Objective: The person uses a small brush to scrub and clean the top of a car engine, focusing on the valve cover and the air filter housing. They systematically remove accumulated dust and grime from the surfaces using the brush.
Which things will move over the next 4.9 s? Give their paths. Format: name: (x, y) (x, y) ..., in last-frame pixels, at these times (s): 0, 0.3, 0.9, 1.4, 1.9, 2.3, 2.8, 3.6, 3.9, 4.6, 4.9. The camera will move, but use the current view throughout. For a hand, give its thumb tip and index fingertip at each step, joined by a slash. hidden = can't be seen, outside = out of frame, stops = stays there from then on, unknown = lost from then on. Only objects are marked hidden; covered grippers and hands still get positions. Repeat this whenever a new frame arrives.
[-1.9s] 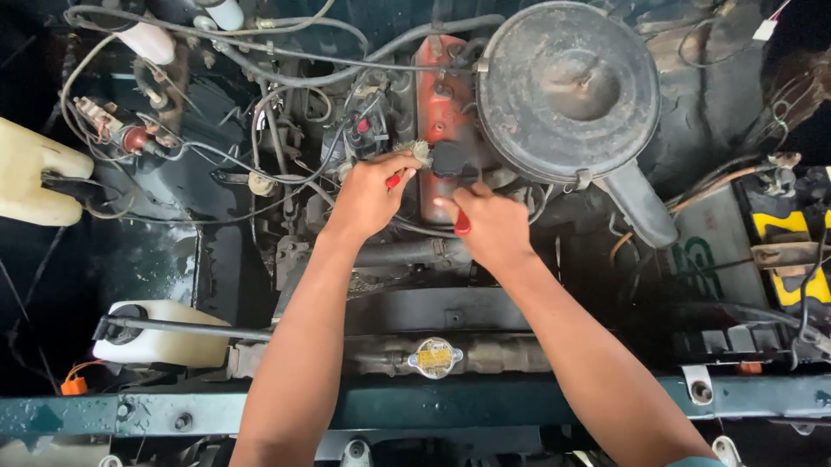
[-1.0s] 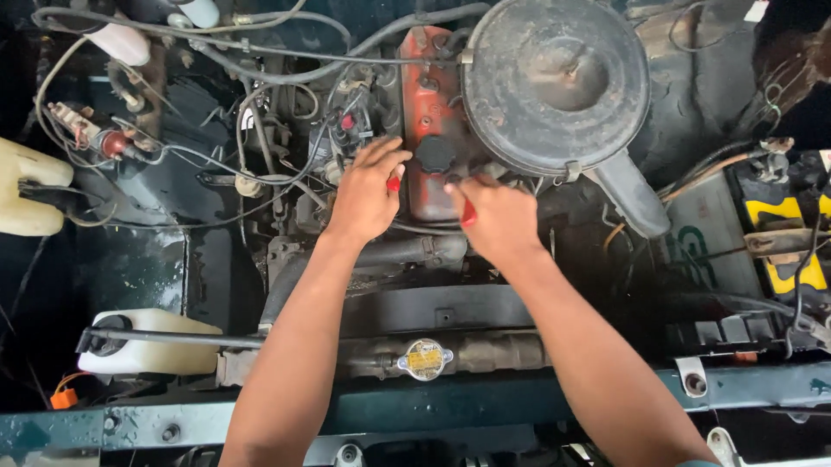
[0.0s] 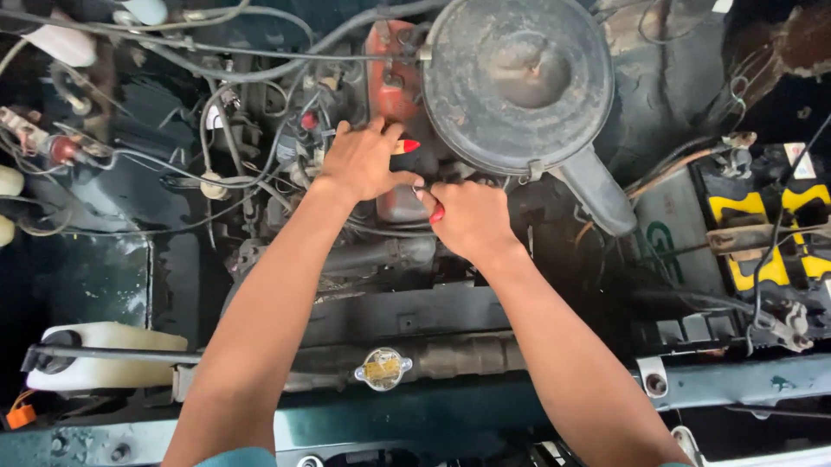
pale-bristled brush with red-tipped wooden handle: (391, 148) (396, 157) (392, 159) (310, 149) (357, 162) (373, 167) (364, 175) (361, 168) (356, 166) (363, 174) (362, 174)
black-bristled brush with red handle: (432, 205) (432, 207) (438, 198) (416, 207) (414, 203) (407, 218) (429, 198) (447, 191) (398, 226) (400, 230) (425, 196)
left hand: (420, 182)/(401, 132) (416, 178)/(402, 135) (416, 178)/(401, 135) (317, 121)/(325, 98) (360, 167)/(368, 154) (382, 174)/(384, 162) (374, 178)/(381, 171) (369, 174)/(375, 167) (364, 171)/(370, 164) (371, 178)/(377, 170) (370, 179)/(376, 172)
right hand: (429, 196)/(445, 215) (427, 200)/(443, 216) (438, 194)/(451, 213) (397, 208)/(422, 226) (392, 195)/(417, 215) (382, 216)/(397, 228) (412, 185)/(435, 208) (436, 191)/(439, 192) (384, 228)/(383, 230) (386, 231)/(389, 234) (417, 191)/(428, 205)

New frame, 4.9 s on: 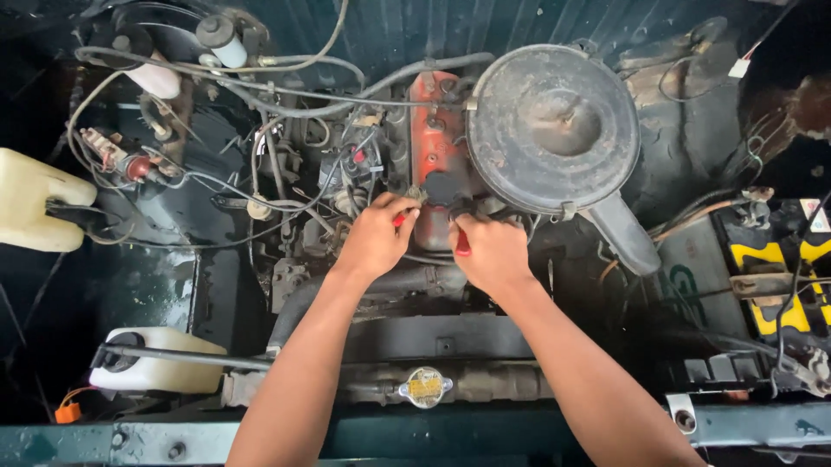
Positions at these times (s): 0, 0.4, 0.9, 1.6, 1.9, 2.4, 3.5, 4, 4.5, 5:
pale-bristled brush with red-tipped wooden handle: (406, 209) (407, 211) (409, 212) (414, 216) (416, 219) (421, 223) (418, 217) (408, 224) (405, 208) (415, 236)
black-bristled brush with red handle: (462, 232) (459, 241) (477, 223) (474, 237) (483, 226) (481, 231) (485, 218) (475, 236) stops
left hand: (414, 214)/(419, 208) (415, 216)/(418, 209) (417, 218)/(420, 211) (423, 220)/(427, 214) (422, 221)/(426, 215) (428, 225)/(432, 218) (417, 224)/(426, 221) (420, 232)/(431, 228) (414, 211)/(420, 207) (430, 242)/(435, 243)
right hand: (455, 227)/(464, 240) (446, 237)/(462, 259) (459, 225)/(461, 230) (466, 241)/(464, 264) (472, 224)/(474, 231) (471, 241)/(469, 248) (479, 222)/(470, 216) (474, 244)/(471, 246) stops

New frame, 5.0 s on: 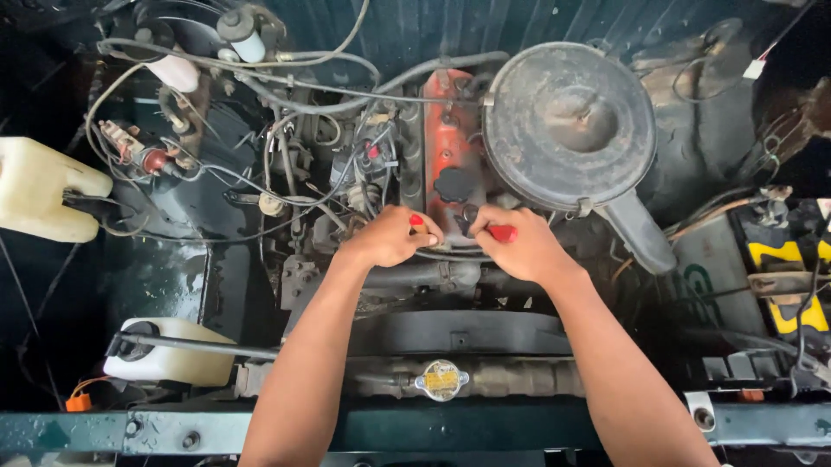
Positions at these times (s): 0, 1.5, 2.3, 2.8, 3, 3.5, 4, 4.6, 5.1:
pale-bristled brush with red-tipped wooden handle: (426, 230) (461, 230) (419, 201) (420, 203) (424, 196) (460, 217) (417, 189) (422, 198) (422, 199)
black-bristled brush with red handle: (488, 228) (507, 211) (454, 248) (478, 227) (484, 225) (493, 220) (486, 208) (469, 208) (465, 207)
left hand: (441, 235)/(446, 237) (464, 237)/(478, 236) (421, 209)/(427, 204) (427, 212)/(432, 208) (430, 206)/(435, 198) (470, 220)/(486, 214) (421, 197)/(428, 187) (428, 205)/(431, 198) (427, 208)/(429, 201)
right hand: (480, 238)/(482, 243) (496, 209)/(504, 210) (435, 254)/(438, 245) (465, 222)/(471, 228) (474, 222)/(477, 221) (485, 222)/(487, 214) (477, 208)/(481, 198) (465, 216)/(457, 199) (456, 212)/(448, 198)

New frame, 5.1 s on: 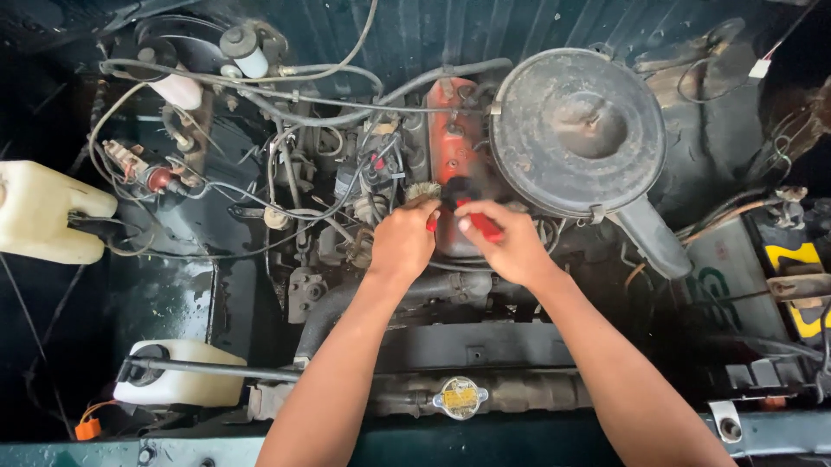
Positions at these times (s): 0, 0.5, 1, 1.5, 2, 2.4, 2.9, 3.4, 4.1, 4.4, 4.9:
pale-bristled brush with red-tipped wooden handle: (428, 209) (421, 204) (430, 198) (434, 199) (434, 200) (435, 202) (437, 207) (436, 206) (418, 206) (432, 224) (456, 237)
black-bristled brush with red handle: (474, 217) (496, 208) (481, 219) (489, 217) (496, 222) (482, 237) (467, 251) (472, 251) (498, 240) (501, 229) (501, 226)
left hand: (434, 218)/(436, 211) (429, 213)/(434, 206) (435, 206)/(445, 193) (442, 207)/(448, 193) (440, 209)/(454, 200) (440, 211)/(451, 200) (442, 214)/(452, 206) (440, 214)/(450, 206) (422, 217)/(426, 211) (440, 234)/(452, 229) (460, 245)/(470, 239)
right hand: (465, 222)/(456, 209) (494, 211)/(478, 208) (477, 228)/(464, 223) (479, 222)/(468, 213) (485, 228)/(475, 228) (471, 241)/(466, 237) (443, 256)/(445, 250) (451, 245)/(467, 250) (488, 238)/(499, 244) (491, 225)/(498, 233) (490, 222)/(492, 222)

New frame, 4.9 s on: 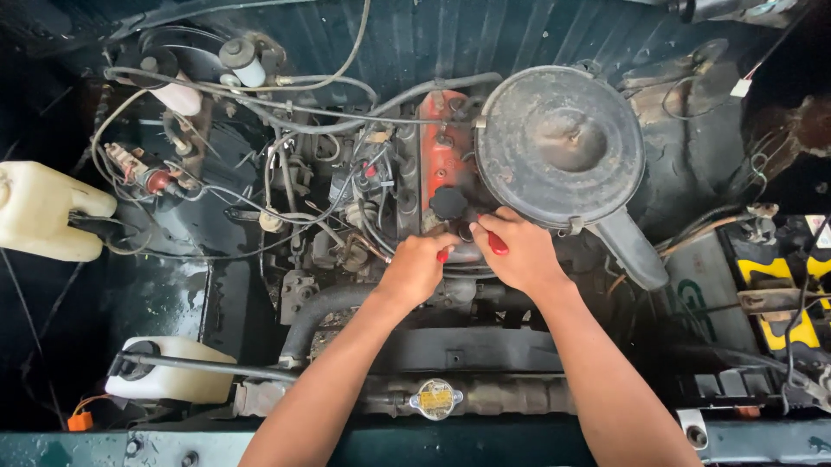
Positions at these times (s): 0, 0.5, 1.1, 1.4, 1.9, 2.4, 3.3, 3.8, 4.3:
pale-bristled brush with red-tipped wooden handle: (445, 244) (444, 245) (419, 230) (425, 230) (448, 244) (449, 244) (452, 245) (418, 228) (413, 218)
black-bristled brush with red handle: (488, 235) (494, 232) (481, 236) (475, 245) (502, 226) (505, 231) (508, 230) (481, 243) (501, 238)
left hand: (448, 251)/(458, 246) (432, 257)/(450, 251) (420, 242)/(432, 237) (435, 234)/(444, 229) (448, 256)/(462, 245) (439, 263)/(452, 257) (440, 268)/(454, 251) (425, 237)/(427, 232) (422, 227)/(419, 220)
right hand: (477, 231)/(480, 230) (484, 227)/(484, 229) (468, 236)/(465, 233) (457, 238)/(467, 250) (483, 210)/(498, 240) (485, 215)/(498, 242) (491, 216)/(496, 241) (470, 235)/(479, 251) (491, 226)/(501, 247)

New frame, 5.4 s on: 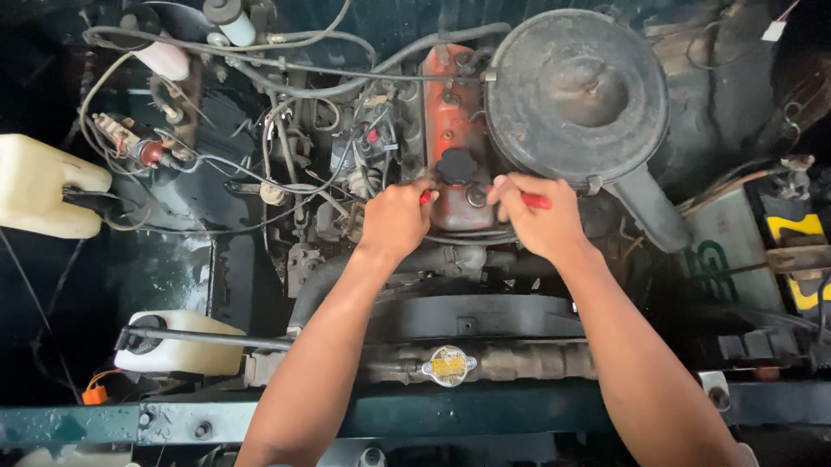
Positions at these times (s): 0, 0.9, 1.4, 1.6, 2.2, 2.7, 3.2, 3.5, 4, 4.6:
pale-bristled brush with red-tipped wooden handle: (427, 188) (432, 194) (439, 198) (437, 197) (437, 187) (429, 187) (429, 187) (437, 186) (413, 172) (419, 179)
black-bristled brush with red handle: (513, 196) (495, 211) (474, 215) (465, 225) (472, 219) (483, 217) (507, 201) (486, 221) (508, 210) (502, 208)
left hand: (429, 199)/(431, 193) (436, 201)/(443, 197) (429, 212)/(443, 196) (429, 213)/(441, 200) (441, 194)/(443, 187) (440, 190)/(442, 187) (435, 191)/(439, 191) (444, 192)/(449, 192) (416, 178)/(425, 172) (426, 184)/(434, 179)
right hand: (501, 187)/(495, 207) (486, 215)/(475, 220) (461, 217)/(450, 216) (466, 237)/(458, 218) (465, 223)/(452, 223) (476, 221)/(465, 221) (501, 208)/(513, 216) (476, 220)/(467, 227) (504, 221)/(517, 226) (499, 214)/(517, 226)

